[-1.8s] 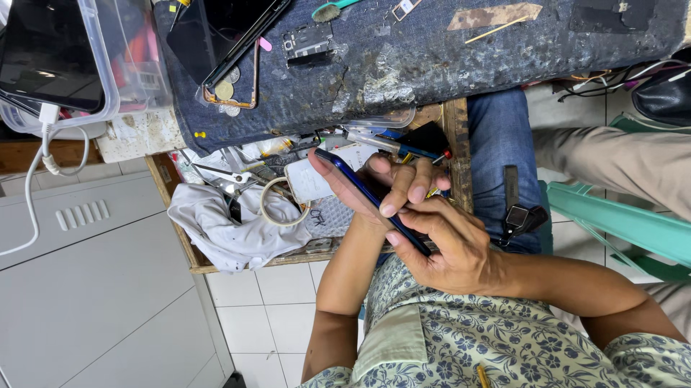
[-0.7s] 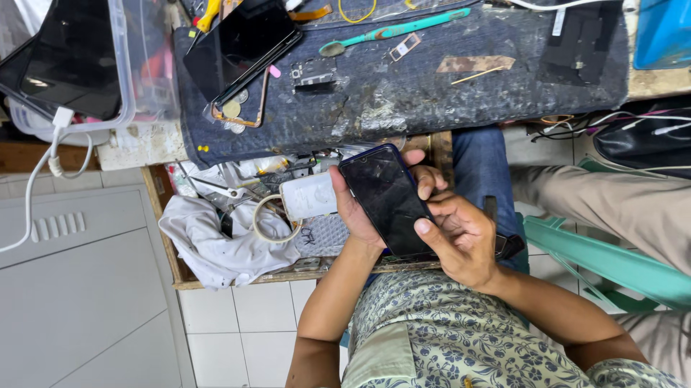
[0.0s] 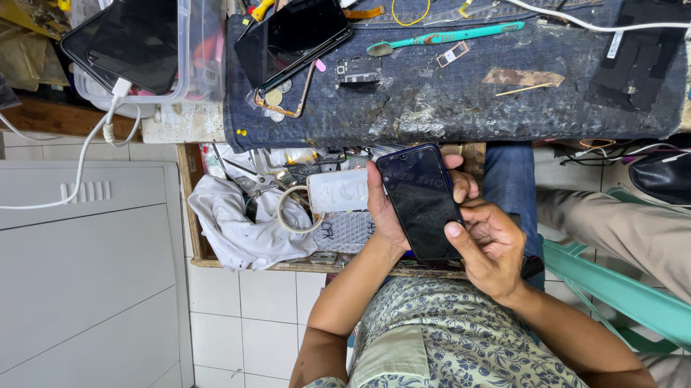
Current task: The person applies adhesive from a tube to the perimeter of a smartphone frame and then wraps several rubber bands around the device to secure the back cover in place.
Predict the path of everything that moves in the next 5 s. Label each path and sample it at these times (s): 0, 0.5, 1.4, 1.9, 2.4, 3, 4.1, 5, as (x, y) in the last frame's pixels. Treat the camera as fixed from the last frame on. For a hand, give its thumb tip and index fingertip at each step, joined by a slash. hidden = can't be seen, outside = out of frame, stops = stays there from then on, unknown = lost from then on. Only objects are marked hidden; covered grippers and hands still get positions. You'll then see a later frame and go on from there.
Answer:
dark blue smartphone: (421, 203) (422, 203) (422, 204) (421, 204) (451, 195) (457, 136) (463, 135) (463, 136)
left hand: (364, 164)/(456, 166) (362, 165)/(456, 166) (360, 173)/(454, 170) (360, 172)/(452, 171) (412, 211)/(419, 149) (435, 146)/(431, 131) (437, 145)/(439, 134) (426, 159)/(432, 143)
right hand: (454, 228)/(458, 216) (455, 227)/(459, 217) (456, 227)/(459, 219) (454, 227)/(458, 218) (479, 217)/(487, 204) (473, 144)/(480, 128) (458, 145)/(470, 131) (494, 137)/(496, 139)

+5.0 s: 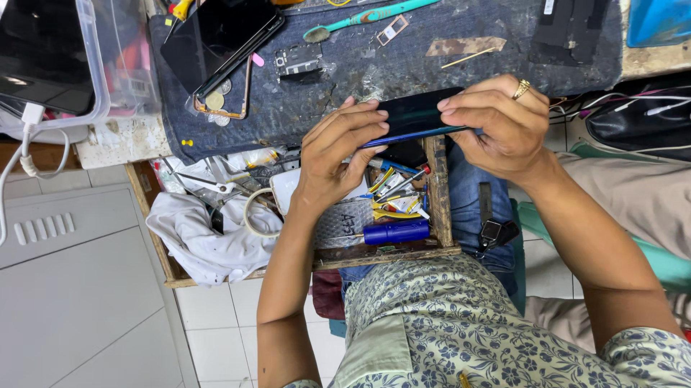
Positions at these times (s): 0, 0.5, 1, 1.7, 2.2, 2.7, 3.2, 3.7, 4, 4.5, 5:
dark blue smartphone: (417, 116) (404, 116) (402, 114) (407, 115) (393, 102) (393, 96) (394, 103) (395, 109) (398, 112) (389, 124) (370, 190)
yellow adhesive tube: (402, 204) (402, 204) (402, 204) (402, 204) (402, 204) (402, 204) (402, 204) (396, 181) (423, 204) (548, 115) (438, 175)
small white tube cap: hidden hidden hidden hidden hidden hidden hidden hidden (409, 238) (402, 211) (393, 176)
left hand: (383, 145)/(385, 128) (383, 144)/(382, 133) (383, 146)/(384, 132) (387, 140)/(373, 112) (375, 118)/(361, 103) (376, 113)/(359, 97) (376, 119)/(362, 103) (381, 134)/(365, 114) (385, 143)/(371, 122) (370, 132)/(350, 110) (395, 190)/(388, 160)
right hand: (448, 114)/(449, 115) (417, 130)/(420, 120) (416, 133)/(420, 127) (421, 154)/(444, 106) (402, 192)/(402, 186) (381, 221)/(377, 214) (395, 196)/(388, 187) (411, 187)/(406, 169) (431, 192)/(412, 179) (568, 110)/(549, 93) (433, 176)/(423, 159)

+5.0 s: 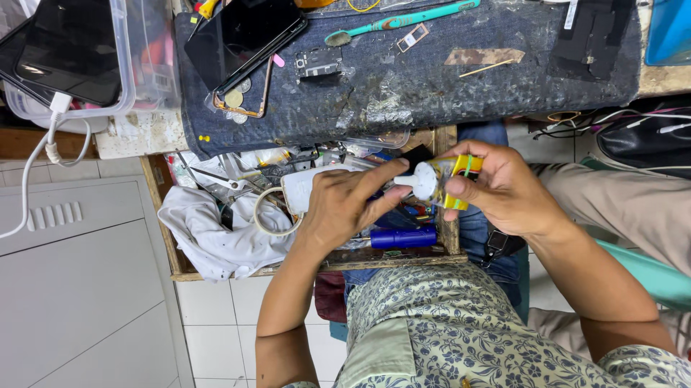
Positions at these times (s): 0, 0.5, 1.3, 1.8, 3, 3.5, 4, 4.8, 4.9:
dark blue smartphone: (380, 194) (391, 217) (346, 290) (370, 280) (358, 284) (332, 239) (372, 142) (424, 100) (424, 105)
yellow adhesive tube: (448, 181) (449, 208) (449, 206) (459, 190) (458, 194) (566, 126) (488, 176) (487, 118) (488, 118)
small white tube cap: (404, 181) (411, 221) (412, 205) (408, 190) (415, 194) (357, 139) (337, 35) (356, 66) (356, 66)
left hand: (405, 195)/(399, 164) (407, 229)/(407, 214) (409, 197)/(399, 230) (412, 197)/(411, 190) (416, 185)/(401, 213) (352, 131)/(354, 165) (340, 39)/(333, 57) (405, 112)/(387, 90) (388, 116)/(383, 99)
right hand: (445, 182)/(434, 165) (443, 213)/(436, 204) (461, 216)/(464, 204) (452, 198)/(462, 180) (466, 201)/(470, 198) (563, 139)/(590, 119) (492, 181)/(491, 169) (484, 122)/(494, 108) (483, 120)/(492, 103)

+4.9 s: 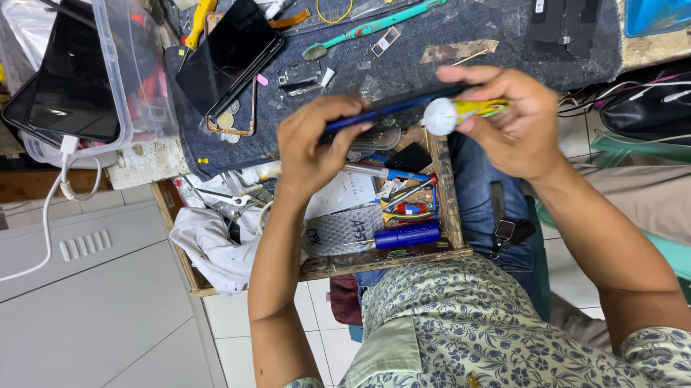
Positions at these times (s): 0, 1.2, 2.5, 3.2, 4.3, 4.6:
dark blue smartphone: (397, 107) (402, 119) (398, 122) (396, 119) (375, 100) (370, 97)
yellow adhesive tube: (462, 112) (437, 148) (474, 118) (457, 142) (424, 88) (421, 91)
left hand: (365, 121)/(356, 106) (359, 152)/(376, 131) (367, 153)/(382, 133) (358, 155)/(374, 132) (366, 118)/(334, 94) (364, 120)/(318, 88)
right hand: (458, 115)/(465, 97) (462, 149)/(440, 131) (467, 125)/(470, 102) (486, 144)/(467, 125) (395, 130)/(411, 97) (396, 129)/(412, 103)

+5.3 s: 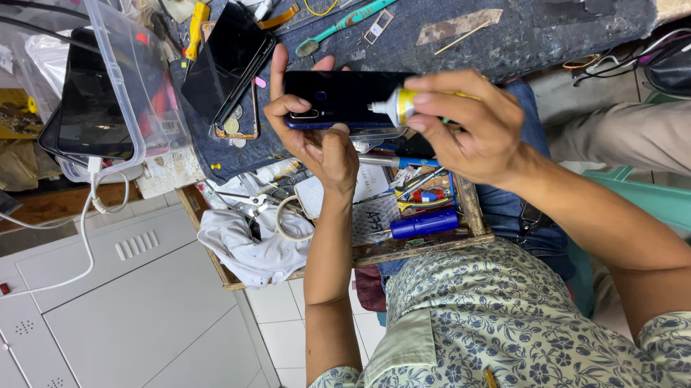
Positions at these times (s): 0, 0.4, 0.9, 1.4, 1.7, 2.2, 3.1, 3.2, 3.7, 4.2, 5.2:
dark blue smartphone: (354, 100) (360, 103) (368, 107) (369, 108) (370, 109) (368, 109) (368, 109) (366, 109) (366, 109) (364, 109) (359, 105)
yellow adhesive tube: (412, 106) (414, 140) (406, 149) (406, 149) (409, 150) (410, 148) (420, 147) (421, 146) (432, 145) (440, 144) (492, 46)
left hand: (340, 119)/(304, 101) (349, 118)/(317, 106) (358, 129)/(336, 118) (361, 134)/(339, 123) (361, 134)/(339, 121) (358, 133)/(336, 121) (356, 132)/(330, 119) (355, 130)/(330, 117) (352, 129)/(326, 117) (349, 130)/(325, 117) (332, 136)/(310, 116)
right hand: (400, 128)/(415, 95) (403, 147)/(415, 123) (433, 161)/(412, 131) (433, 157)/(412, 132) (435, 159)/(415, 134) (432, 154)/(416, 135) (443, 154)/(427, 135) (445, 151)/(428, 135) (453, 147)/(437, 133) (458, 143)/(450, 130) (483, 67)/(498, 42)

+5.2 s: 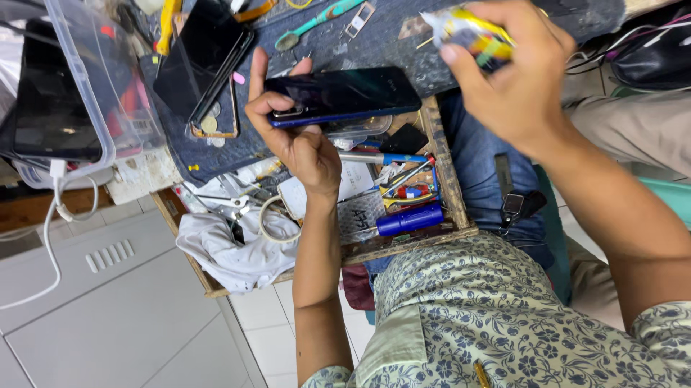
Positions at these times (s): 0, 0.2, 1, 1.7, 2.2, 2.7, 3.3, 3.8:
dark blue smartphone: (342, 97) (342, 102) (340, 97) (341, 93) (335, 80) (330, 78) (333, 82) (336, 82)
yellow adhesive tube: (473, 34) (450, 57) (430, 122) (464, 118) (466, 73) (429, 125) (411, 133) (425, 133)
left hand: (315, 130)/(292, 109) (319, 130)/(289, 108) (338, 115)/(297, 106) (341, 114)/(299, 100) (281, 80)/(272, 44) (287, 72)/(273, 43) (299, 72)/(280, 52) (322, 75)/(288, 54)
right hand: (465, 56)/(479, 30) (438, 67)/(445, 43) (452, 125)/(438, 105) (459, 125)/(470, 100) (445, 83)/(460, 56) (428, 128)/(431, 103) (430, 150)/(418, 119) (420, 137)/(427, 114)

